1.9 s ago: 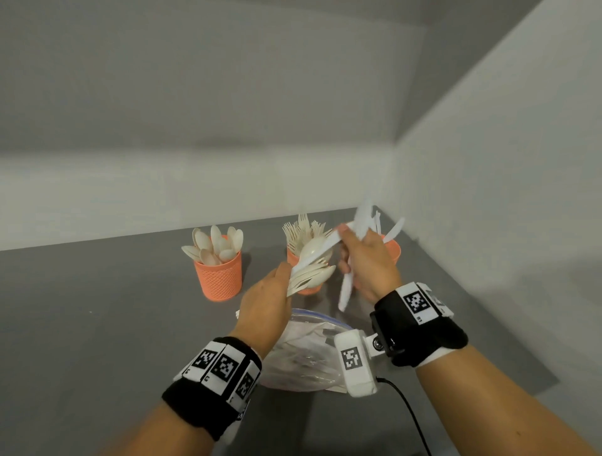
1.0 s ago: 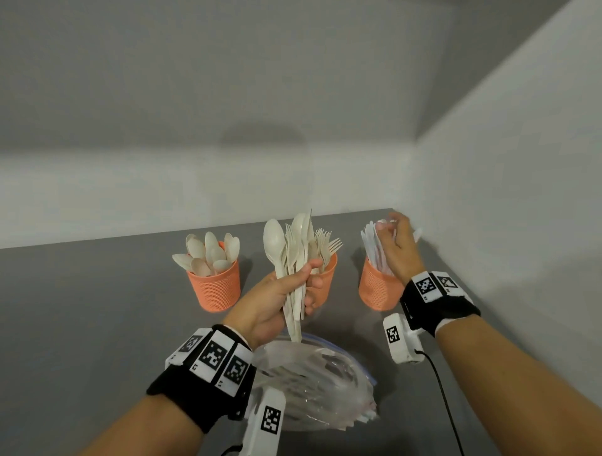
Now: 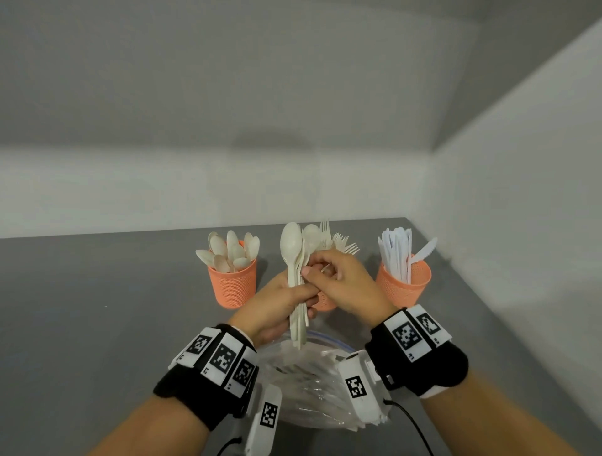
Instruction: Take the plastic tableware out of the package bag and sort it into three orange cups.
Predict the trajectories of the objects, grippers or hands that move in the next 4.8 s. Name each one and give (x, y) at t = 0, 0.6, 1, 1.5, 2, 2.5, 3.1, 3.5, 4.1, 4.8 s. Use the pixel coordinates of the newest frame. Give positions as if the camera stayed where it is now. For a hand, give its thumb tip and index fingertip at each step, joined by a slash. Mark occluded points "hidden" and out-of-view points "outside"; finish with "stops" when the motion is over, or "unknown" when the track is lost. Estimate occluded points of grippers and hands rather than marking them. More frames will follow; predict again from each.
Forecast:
orange cup of spoons: (233, 284) (233, 284) (233, 284) (233, 284) (233, 284) (233, 285) (237, 295) (238, 298) (233, 301) (233, 301)
bunch of cream plastic spoons: (298, 276) (297, 285) (295, 286) (287, 282) (300, 256) (302, 230) (252, 243) (249, 253) (244, 269) hidden
cream plastic fork: hidden (326, 280) (352, 271) (349, 250) hidden hidden hidden hidden hidden hidden
left hand: (329, 283)/(337, 271) (311, 263)/(333, 280) (313, 281)/(330, 274) (307, 293)/(320, 275) (308, 273)/(310, 248) (236, 269)/(204, 244) (252, 295)/(221, 249) (255, 291)/(226, 250) (229, 283)/(201, 269) (276, 384)/(287, 348)
right hand: (300, 266)/(300, 265) (326, 257)/(322, 248) (345, 240)/(328, 246) (352, 245)/(346, 253) (266, 254)/(280, 243) (279, 218)/(296, 205) (230, 246)/(234, 239) (223, 268)/(236, 239) (262, 257)/(259, 255) (290, 408)/(311, 373)

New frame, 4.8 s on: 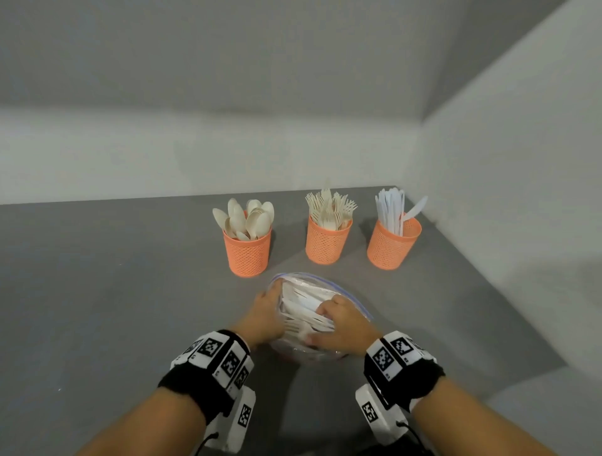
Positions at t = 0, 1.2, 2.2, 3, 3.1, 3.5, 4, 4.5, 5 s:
clear plastic zip bag: (312, 318) (301, 310) (308, 330) stops
bunch of mixed plastic cutlery: (307, 310) (327, 281) (295, 269) (305, 262) (300, 260) (320, 249) (324, 243) (320, 245) (314, 247)
small bunch of white plastic knives: hidden hidden hidden (337, 254) (354, 246) (419, 195) hidden hidden hidden
few white plastic knives: hidden hidden hidden hidden hidden hidden hidden (346, 215) (331, 230)
left hand: (288, 321)/(296, 293) (274, 317)/(271, 285) (307, 241)/(322, 252) (316, 243)/(326, 244) (311, 243)/(316, 242) (330, 232)/(338, 227) (334, 232)/(344, 224) (333, 229)/(341, 225) (321, 237)/(341, 225)
right hand: (303, 338)/(317, 313) (314, 301)/(316, 293) (303, 260)/(296, 237) (330, 246)/(321, 249) (347, 238)/(341, 238) (414, 193)/(410, 194) (352, 225)/(348, 228) (344, 224)/(337, 223) (320, 248)/(320, 244)

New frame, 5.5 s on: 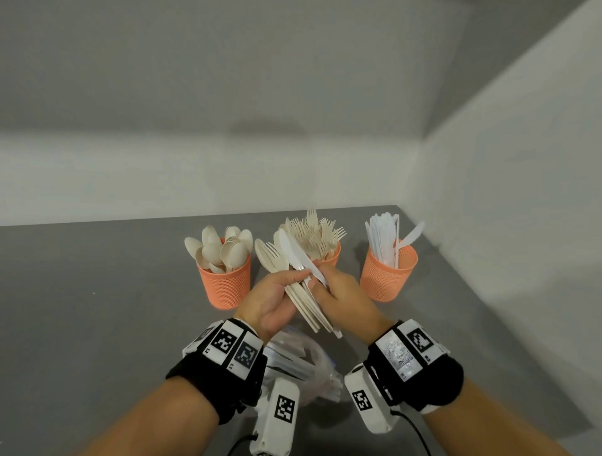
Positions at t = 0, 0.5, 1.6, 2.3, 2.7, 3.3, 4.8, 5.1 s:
bunch of mixed plastic cutlery: (295, 283) (302, 278) (310, 280) (300, 276) (299, 275) (292, 272) (259, 257) (258, 254)
few white plastic knives: (305, 260) (319, 252) hidden hidden hidden hidden hidden hidden
small bunch of cream plastic forks: hidden hidden (321, 255) (315, 261) (329, 257) (308, 262) (348, 209) (316, 232)
left hand: (311, 270)/(324, 261) (317, 261)/(327, 252) (330, 272)/(338, 257) (302, 246)/(327, 250) (313, 257)/(330, 251) (304, 255)/(320, 261) (276, 249)/(280, 245) (276, 248)/(281, 243)
right hand: (309, 274)/(298, 258) (319, 268)/(311, 264) (316, 253)/(321, 261) (300, 275)/(299, 271) (310, 265)/(298, 267) (295, 280)/(292, 275) (324, 204)/(335, 200) (333, 212)/(325, 224)

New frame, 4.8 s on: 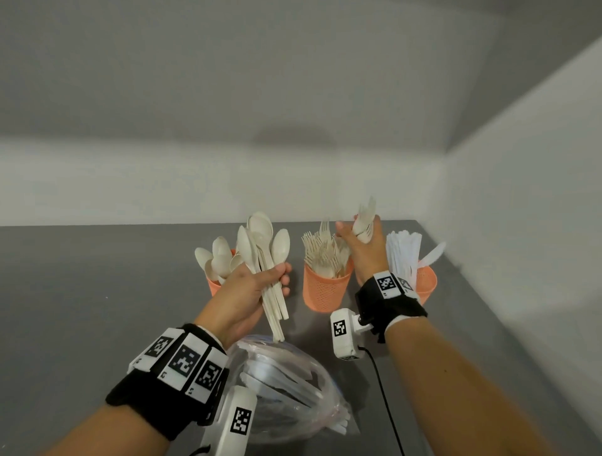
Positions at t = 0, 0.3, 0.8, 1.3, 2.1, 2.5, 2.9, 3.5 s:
clear plastic zip bag: (286, 389) (286, 389) (286, 389) (286, 389) (286, 389) (286, 389) (286, 389) (295, 377)
orange cup of spoons: (218, 282) (218, 282) (218, 282) (218, 282) (215, 297) (221, 300) (228, 304) (232, 302)
bunch of mixed plastic cutlery: (267, 273) (266, 270) (271, 259) (309, 234) (265, 243) (241, 270) (241, 270) hidden
small bunch of cream plastic forks: (363, 226) (329, 248) hidden hidden hidden hidden hidden hidden
handful of white plastic cutlery: (287, 386) (287, 386) (287, 386) (287, 386) (287, 386) (287, 386) (287, 386) (292, 356)
left hand: (286, 266)/(290, 261) (285, 265)/(291, 259) (283, 234)/(298, 234) (219, 245)/(197, 235) (251, 299)/(216, 245) (251, 299)/(216, 246) (230, 310)/(211, 295) (254, 342)/(266, 340)
right hand: (338, 220)/(349, 215) (348, 228)/(339, 239) (265, 287)/(265, 224) (291, 240)/(294, 229) (237, 253)/(249, 234) (249, 235)/(235, 233) (246, 252)/(246, 252) (288, 391)/(293, 358)

